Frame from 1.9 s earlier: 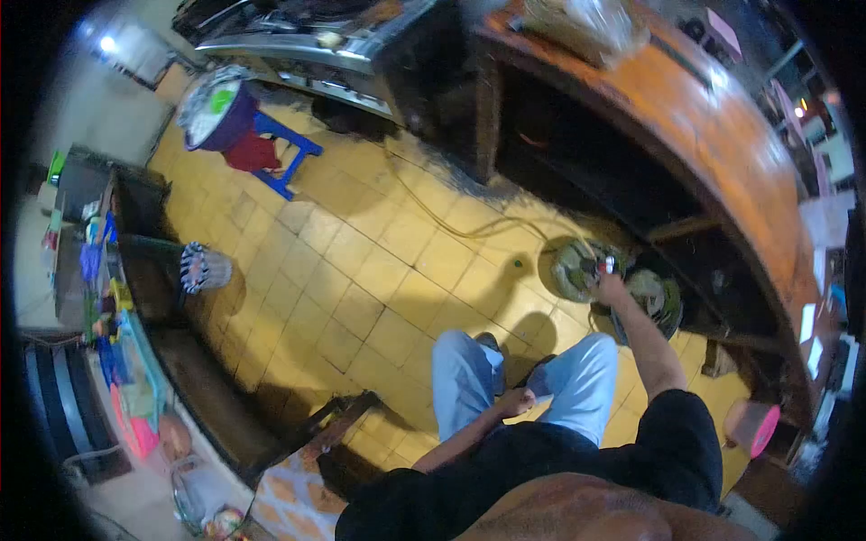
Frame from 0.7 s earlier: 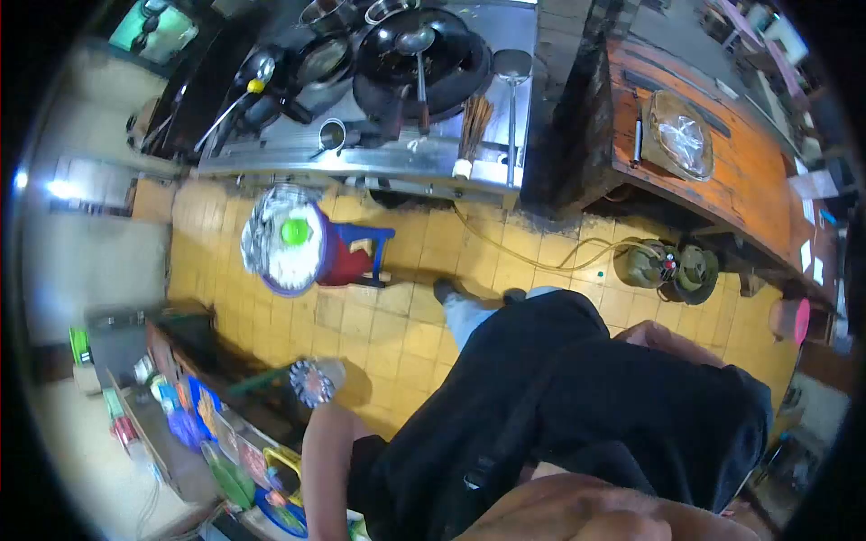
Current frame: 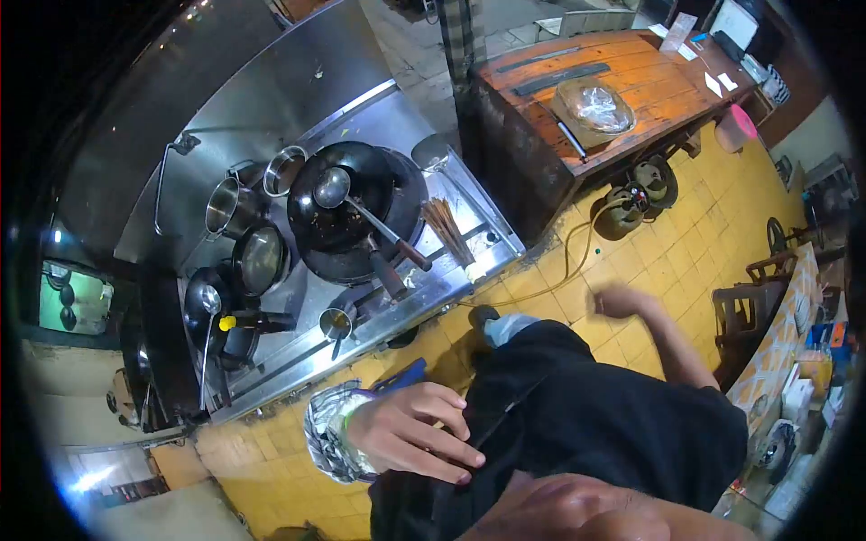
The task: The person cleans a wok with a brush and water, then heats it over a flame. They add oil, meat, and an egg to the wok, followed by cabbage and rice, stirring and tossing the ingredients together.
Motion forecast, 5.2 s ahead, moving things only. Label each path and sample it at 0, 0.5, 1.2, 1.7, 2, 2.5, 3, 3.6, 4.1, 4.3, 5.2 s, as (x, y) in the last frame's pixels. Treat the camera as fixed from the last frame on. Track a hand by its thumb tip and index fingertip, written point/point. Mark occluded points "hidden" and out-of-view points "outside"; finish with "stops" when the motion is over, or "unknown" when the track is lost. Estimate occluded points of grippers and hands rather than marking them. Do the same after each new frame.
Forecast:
steel ladle with wooden handle: (369, 218) (369, 218) (369, 218) (369, 218) (369, 218) (334, 226) (288, 260) (338, 224) (294, 235) (281, 263) (278, 276)
left hand: (447, 462)/(461, 467) (141, 353)/(98, 332) (205, 296)/(173, 284) (147, 367)/(101, 357) (363, 307)/(366, 308) (400, 370)/(404, 369) (432, 393)/(436, 393) (416, 378)/(417, 378) (405, 372)/(406, 372) (403, 377)/(404, 376) (389, 335)/(390, 337)
right hand: (598, 307)/(598, 303) (518, 151)/(516, 144) (536, 244)/(539, 241) (532, 198)/(535, 185) (487, 187)/(489, 179) (364, 250)/(361, 253) (303, 266)/(307, 265) (380, 236)/(376, 236) (345, 259)/(331, 237) (298, 282)/(297, 270) (448, 251)/(462, 218)

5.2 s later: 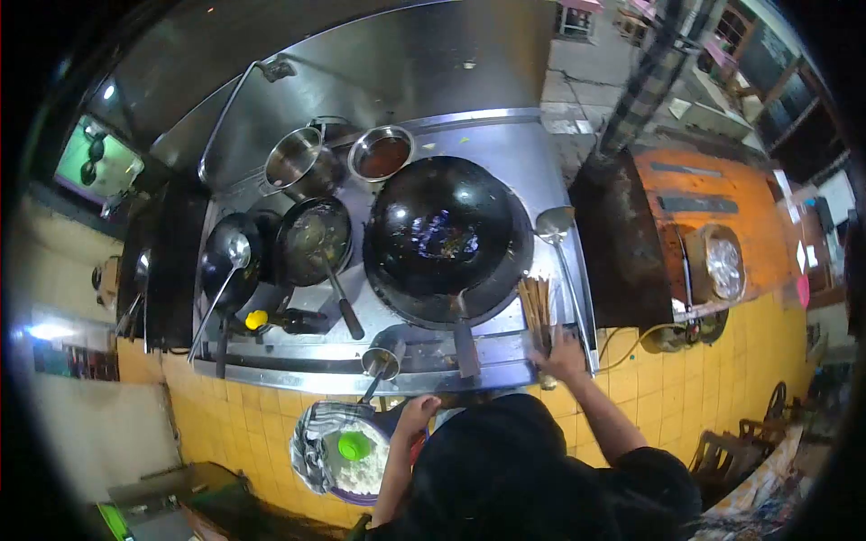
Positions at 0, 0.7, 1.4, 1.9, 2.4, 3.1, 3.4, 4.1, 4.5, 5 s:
large black wok: (441, 226) (438, 229) (438, 228) (435, 229) (438, 228) (438, 229) (437, 228) (437, 241) (401, 228) (356, 241)
bamboo wok brush: (539, 325) (454, 260) (469, 252) (441, 214) (456, 206) (437, 227) (439, 256) (503, 287) (547, 313) (550, 320)
left hand: (436, 401)/(434, 399) (472, 350)/(468, 353) (469, 354)/(459, 352) (469, 356)/(462, 355) (471, 357)/(460, 356) (471, 340)/(465, 351) (472, 341)/(465, 341) (468, 373)/(466, 372) (442, 370)/(448, 371) (396, 393)/(402, 393)
right hand: (537, 350)/(565, 321) (480, 271)/(476, 262) (481, 263)/(484, 256) (463, 241)/(467, 234) (464, 229)/(467, 229) (457, 245)/(465, 241) (445, 273)/(452, 266) (515, 342)/(519, 317) (561, 354)/(576, 336) (686, 288)/(689, 285)

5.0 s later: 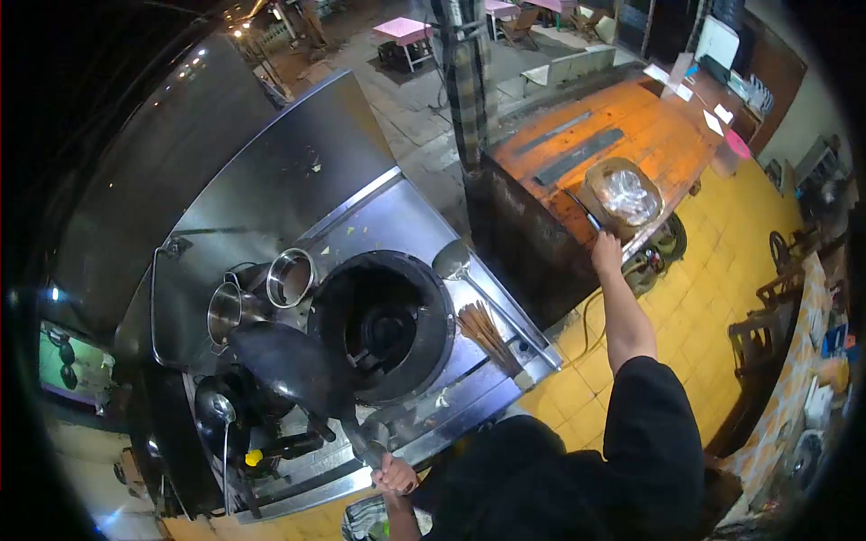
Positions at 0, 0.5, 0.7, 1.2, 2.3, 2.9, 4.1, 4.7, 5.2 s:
large black wok: (291, 365) (338, 339) (356, 338) (345, 329) (345, 329) (347, 333) (304, 347) (311, 342) (314, 341)
long gas lighter: (590, 218) (551, 271) (538, 312) (606, 369) (548, 323) (435, 275) hidden hidden hidden
left hand: (377, 469)/(382, 468) (413, 444)/(414, 442) (422, 430)/(425, 436) (450, 442)/(452, 422) (441, 446)/(461, 445) (427, 418)/(431, 426) (403, 440)/(408, 440) (408, 441)/(411, 439) (408, 446)/(412, 442)
right hand: (601, 240)/(603, 235) (564, 281)/(568, 276) (551, 326)/(556, 321) (612, 385)/(617, 381) (568, 332)/(566, 325) (461, 274)/(466, 270) (380, 326)/(384, 326) stops

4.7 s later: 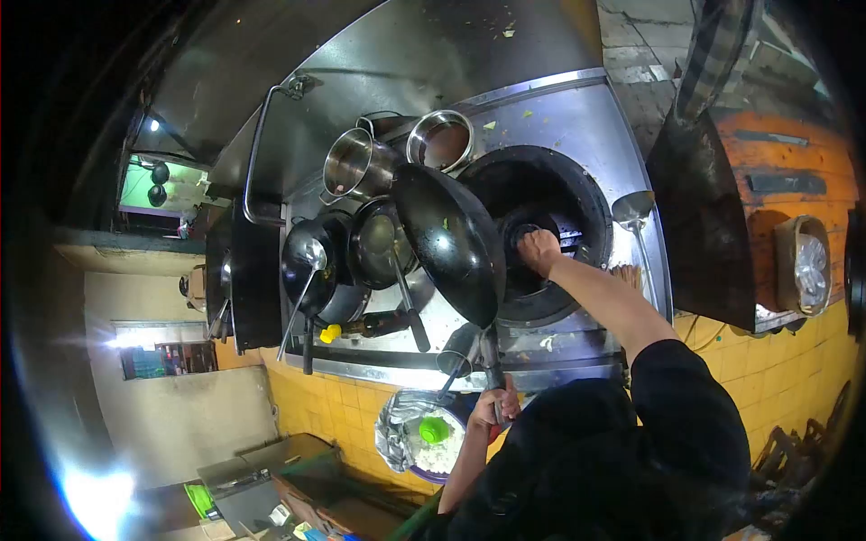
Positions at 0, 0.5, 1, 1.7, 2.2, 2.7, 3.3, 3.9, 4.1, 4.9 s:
large black wok: (449, 245) (451, 244) (451, 244) (483, 239) (524, 235) (514, 232) (510, 220) stops
long gas lighter: hidden hidden hidden (661, 213) (773, 271) (769, 290) stops
left hand: (502, 390)/(506, 387) (500, 393)/(504, 389) (498, 393)/(501, 389) (510, 392)/(512, 388) (530, 378)/(528, 382) (556, 353)/(539, 341) (584, 514)/(603, 498) (562, 521)/(589, 504) (659, 454)/(675, 445) (707, 535)/(713, 513)
right hand: (523, 245)/(527, 246) (527, 248)/(531, 248) (520, 248)/(523, 247) (671, 221)/(672, 225) (768, 296)/(775, 287) (508, 370)/(502, 353) (363, 483)/(365, 474) (377, 499)/(373, 488) (410, 501)/(420, 490) (443, 524)/(421, 510)

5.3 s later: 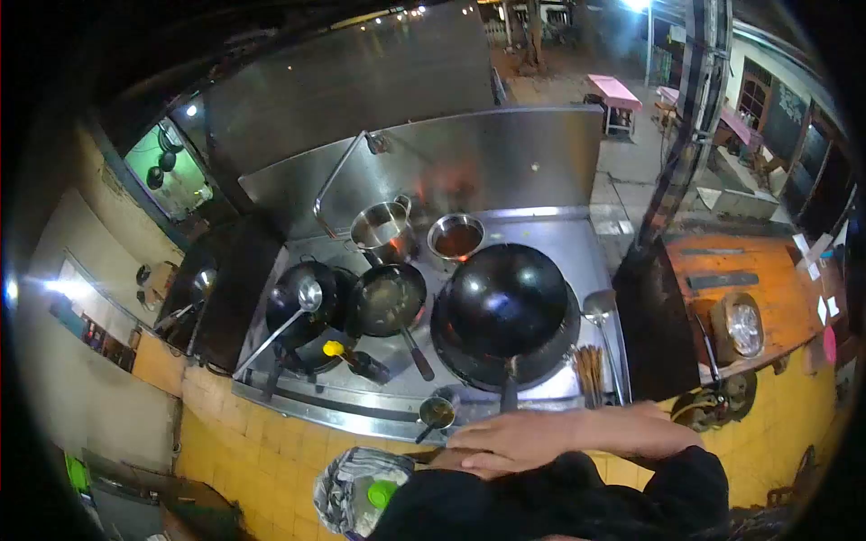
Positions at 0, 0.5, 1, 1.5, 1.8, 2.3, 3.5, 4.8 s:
steel ladle with wooden handle: (405, 331) (405, 331) (413, 341) (408, 364) (416, 361) (510, 332) (556, 321) (559, 346)
left hand: (638, 429)/(645, 420) (441, 406)/(446, 404) (430, 359)/(429, 362) (431, 398)/(425, 411) (459, 441)/(468, 444) (491, 449)/(492, 441) (513, 452)/(507, 447) (499, 461)/(495, 458)
right hand: (481, 460)/(465, 438) (603, 407)/(604, 402) (569, 446)/(573, 440) (490, 426)/(492, 423) (439, 424)/(449, 412) (526, 383)/(534, 367) (564, 382)/(572, 367) (571, 398)/(577, 387)

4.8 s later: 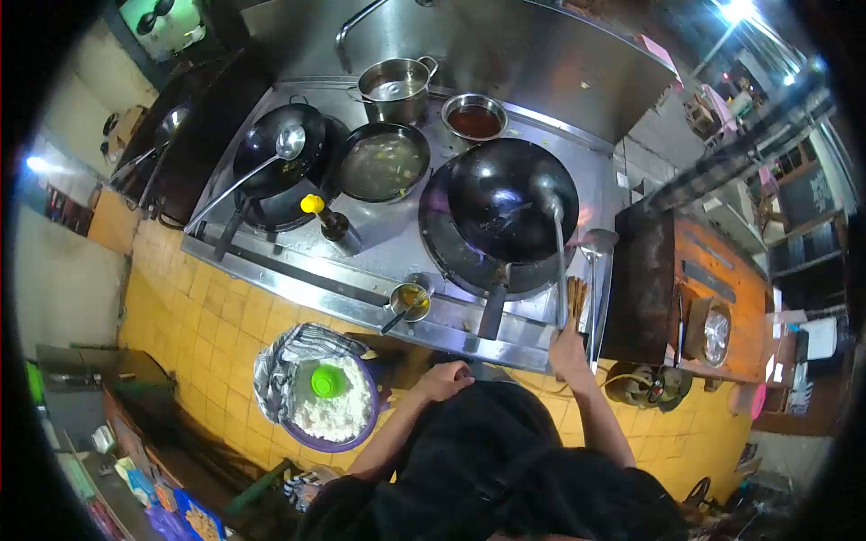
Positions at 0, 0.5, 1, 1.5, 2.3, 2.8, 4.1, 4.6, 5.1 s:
steel ladle with wooden handle: (562, 270) (531, 268) (561, 259) (545, 268) (562, 252) (565, 248) (530, 164) (563, 237) (531, 169)
left hand: (473, 377)/(467, 371) (550, 439)/(558, 439) (567, 424)/(574, 424) (561, 428)/(571, 425) (497, 395)/(502, 391) (471, 388)/(472, 384) (423, 443)/(426, 449) (407, 397)/(410, 399) (401, 419)/(402, 418)
right hand: (562, 330)/(569, 320) (560, 331)/(568, 331) (558, 322)/(568, 322) (548, 328)/(554, 329) (554, 311)/(563, 297) (554, 316)/(564, 301) (558, 185)/(549, 190) (575, 284)/(576, 283) (539, 207)/(541, 203)

